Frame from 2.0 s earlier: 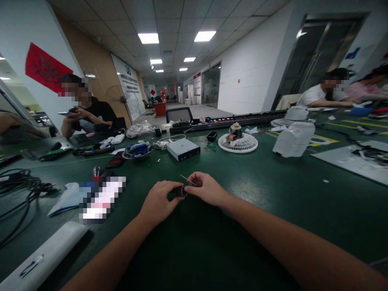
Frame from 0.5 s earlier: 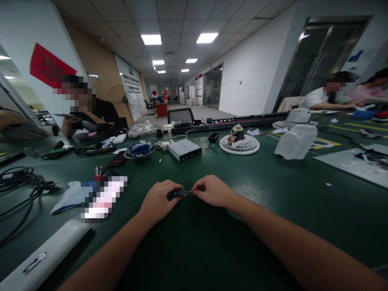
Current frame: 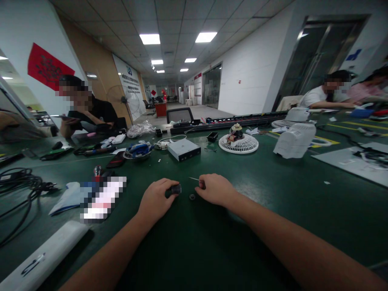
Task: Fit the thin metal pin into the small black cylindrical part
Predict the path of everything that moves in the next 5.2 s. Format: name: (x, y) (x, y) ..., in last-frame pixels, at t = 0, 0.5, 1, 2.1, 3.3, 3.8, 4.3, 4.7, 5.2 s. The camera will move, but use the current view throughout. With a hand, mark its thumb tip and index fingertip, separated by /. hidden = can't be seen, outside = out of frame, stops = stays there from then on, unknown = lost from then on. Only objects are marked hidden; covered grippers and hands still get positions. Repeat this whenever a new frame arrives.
small black cylindrical part: (174, 190) (175, 191) (177, 190) (181, 195) (175, 192) (174, 190) (174, 191) (177, 191) (179, 193)
small dark round cap: (192, 196) (190, 191) (187, 184) (187, 195) (184, 191) hidden hidden hidden (184, 193)
left hand: (175, 193)/(179, 184) (176, 194)/(179, 185) (179, 196)/(181, 185) (183, 202)/(186, 191) (176, 195)/(180, 187) (176, 194)/(178, 184) (177, 195)/(179, 186) (180, 197)/(181, 185) (182, 199)/(184, 189)
right hand: (197, 189)/(201, 189) (191, 192)/(190, 189) (192, 182)/(183, 182) (186, 197)/(186, 190) (195, 190)/(190, 190) (191, 192)/(194, 188) (192, 188)/(190, 187) (188, 188)/(184, 189) (187, 194)/(187, 187)

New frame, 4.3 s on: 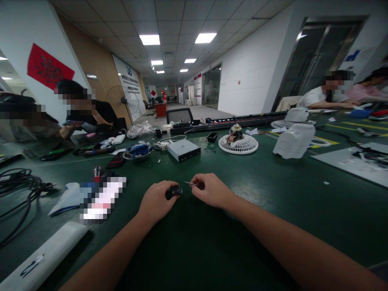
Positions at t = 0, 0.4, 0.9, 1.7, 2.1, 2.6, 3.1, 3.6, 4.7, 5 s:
small black cylindrical part: (174, 192) (177, 192) (179, 193) (177, 193) (176, 194) (179, 193) (181, 197) (179, 194) (176, 193) (173, 189)
thin metal pin tool with dark handle: (195, 184) (194, 182) (197, 180) (192, 193) (194, 194) (194, 190) (195, 188) (194, 189) (195, 187) (194, 194)
small dark round cap: hidden hidden (184, 193) hidden hidden (184, 194) (185, 198) (184, 194) (190, 203) hidden
left hand: (177, 195)/(179, 187) (180, 197)/(181, 186) (182, 199)/(184, 189) (181, 198)/(183, 188) (182, 198)/(183, 188) (182, 200)/(183, 189) (183, 204)/(187, 192) (183, 202)/(185, 190) (178, 196)/(180, 187) (175, 193)/(177, 184)
right hand: (192, 188)/(190, 188) (188, 189)/(184, 190) (187, 194)/(187, 187) (189, 193)/(185, 191) (189, 195)/(187, 193) (188, 194)/(188, 193) (188, 197)/(187, 193) (187, 195)/(186, 192) (194, 189)/(191, 190) (189, 211)/(192, 201)

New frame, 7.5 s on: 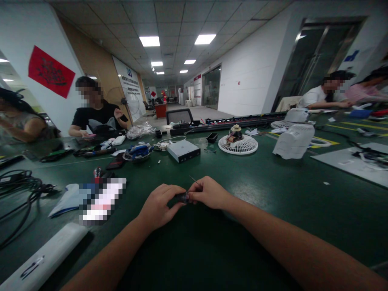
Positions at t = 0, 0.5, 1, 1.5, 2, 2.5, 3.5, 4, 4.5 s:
small black cylindrical part: (181, 197) (172, 189) (175, 193) (176, 194) (177, 193) (176, 193) (177, 194) (179, 200) (177, 191)
small dark round cap: (186, 197) (179, 187) (181, 192) (185, 193) (189, 183) hidden hidden hidden (183, 191)
left hand: (182, 203)/(186, 194) (176, 193)/(177, 184) (178, 198)/(180, 189) (179, 199)/(181, 189) (179, 198)/(182, 189) (179, 198)/(180, 190) (180, 199)/(180, 187) (183, 205)/(187, 196) (177, 196)/(180, 187)
right hand: (186, 198)/(187, 200) (194, 184)/(190, 182) (193, 192)/(187, 192) (193, 193)/(190, 194) (199, 183)/(199, 185) (190, 190)/(190, 189) (188, 193)/(184, 189) (188, 199)/(187, 193) (191, 187)/(189, 184)

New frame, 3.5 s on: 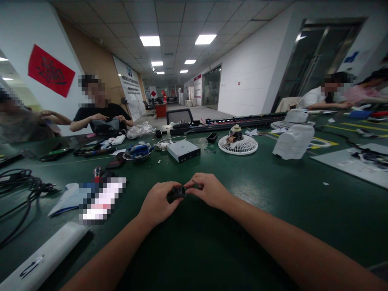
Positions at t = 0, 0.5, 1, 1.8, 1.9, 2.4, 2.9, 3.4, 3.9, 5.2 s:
thin metal pin tool with dark handle: (196, 185) (194, 190) (192, 182) (192, 189) (193, 188) (194, 190) (194, 190) (192, 188) (190, 193) (190, 184)
left hand: (180, 199)/(180, 187) (183, 204)/(187, 195) (177, 196)/(180, 187) (175, 196)/(179, 188) (176, 197)/(181, 189) (176, 197)/(182, 189) (175, 195)/(180, 187) (173, 192)/(175, 184) (174, 194)/(176, 185) (180, 198)/(181, 188)
right hand: (188, 192)/(184, 188) (188, 199)/(187, 192) (191, 187)/(189, 183) (191, 192)/(186, 191) (191, 190)/(187, 189) (190, 193)/(187, 192) (192, 193)/(190, 193) (189, 193)/(188, 192) (188, 205)/(187, 198) (187, 188)/(185, 185)

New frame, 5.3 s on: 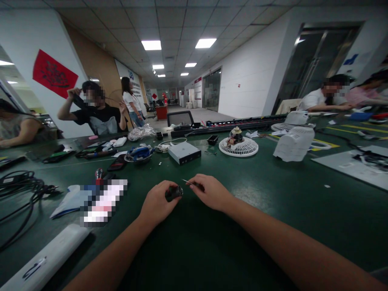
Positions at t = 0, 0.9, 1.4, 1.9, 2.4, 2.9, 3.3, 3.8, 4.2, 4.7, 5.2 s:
small black cylindrical part: (175, 193) (177, 197) (178, 198) (177, 195) (170, 191) (179, 197) (180, 199) (182, 199) (181, 199) (173, 192) (176, 196)
thin metal pin tool with dark handle: (193, 184) (194, 193) (195, 196) (196, 192) (189, 197) (193, 191) (195, 187) (195, 190) (194, 191) (193, 189) (194, 193)
small dark round cap: (181, 192) (183, 197) (185, 198) hidden hidden hidden hidden (187, 199) (184, 195) (180, 191) (183, 197)
left hand: (178, 197)/(178, 189) (179, 200)/(181, 192) (179, 202)/(183, 194) (178, 199)/(182, 190) (171, 193)/(174, 186) (182, 204)/(184, 193) (183, 205)/(187, 195) (184, 206)/(189, 195) (184, 206)/(188, 195) (176, 197)/(178, 188) (178, 201)/(182, 194)
right hand: (191, 187)/(186, 186) (191, 194)/(189, 194) (193, 198)/(192, 199) (194, 195)/(198, 198) (186, 201)/(186, 200) (188, 196)/(186, 195) (187, 199)/(186, 198) (188, 198)/(189, 198) (189, 198)/(186, 197) (194, 191)/(189, 190) (191, 196)/(187, 196)

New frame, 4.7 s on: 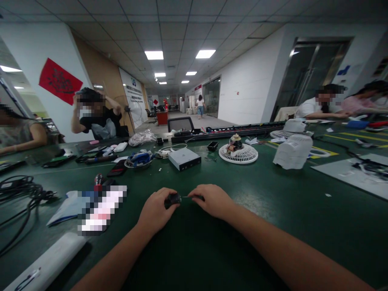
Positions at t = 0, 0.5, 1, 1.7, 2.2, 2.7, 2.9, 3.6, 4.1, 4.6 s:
small black cylindrical part: (173, 200) (176, 204) (179, 206) (175, 200) (179, 202) (180, 204) (181, 203) (179, 202) stops
small dark round cap: (179, 199) (183, 205) (188, 208) (186, 204) (184, 201) (184, 204) (186, 202) (184, 201) (184, 203) (186, 204)
left hand: (176, 205)/(177, 195) (178, 210)/(182, 201) (180, 211)/(185, 203) (176, 204)/(179, 195) (182, 207)/(184, 197) (182, 211)/(187, 199) (182, 210)/(186, 200) (181, 207)/(183, 198) (179, 207)/(183, 198) (179, 210)/(183, 202)
right hand: (194, 199)/(189, 198) (191, 204)/(187, 204) (193, 205)/(191, 206) (190, 205)/(188, 205) (188, 199)/(185, 199) (187, 204)/(187, 203) (186, 202)/(187, 202) (190, 199)/(188, 193) (193, 202)/(188, 202) (192, 201)/(190, 203)

